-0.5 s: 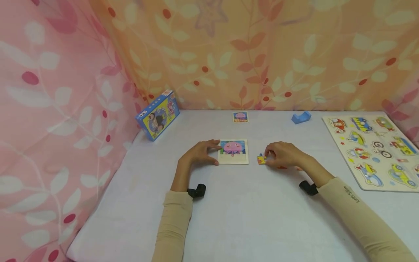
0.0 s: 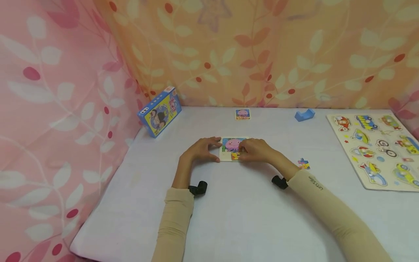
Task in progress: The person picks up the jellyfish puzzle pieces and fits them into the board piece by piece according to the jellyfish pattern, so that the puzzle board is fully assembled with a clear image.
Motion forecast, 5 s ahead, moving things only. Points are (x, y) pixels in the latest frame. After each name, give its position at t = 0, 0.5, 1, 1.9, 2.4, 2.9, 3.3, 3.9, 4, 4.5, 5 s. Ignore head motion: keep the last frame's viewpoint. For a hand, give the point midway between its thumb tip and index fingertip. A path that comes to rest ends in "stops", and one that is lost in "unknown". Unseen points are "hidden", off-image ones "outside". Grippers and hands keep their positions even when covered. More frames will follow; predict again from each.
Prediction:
yellow and blue corner puzzle piece: (235, 156) (225, 156) stops
orange and pink edge puzzle piece: hidden (284, 163) (284, 163) (284, 163) (284, 163) (284, 163) (284, 163) (283, 163) (280, 162) (248, 153) (235, 154)
right hand: (241, 156) (229, 155) (225, 157) (225, 156) (238, 151) (284, 161) (286, 164) (287, 163) (285, 162) (253, 153) (239, 155)

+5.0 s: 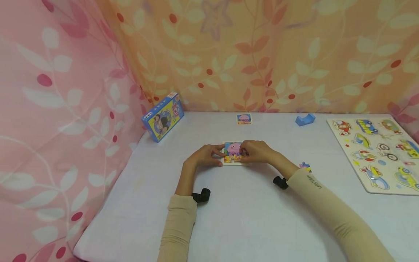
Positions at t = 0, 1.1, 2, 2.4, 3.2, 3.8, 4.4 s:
blue, pink and yellow corner puzzle piece: (304, 167) (304, 167) (304, 167) (305, 167) (306, 168) (304, 168) (274, 150)
right hand: (241, 159) (235, 160) (272, 156) (296, 165) (308, 172) (308, 170) (278, 152)

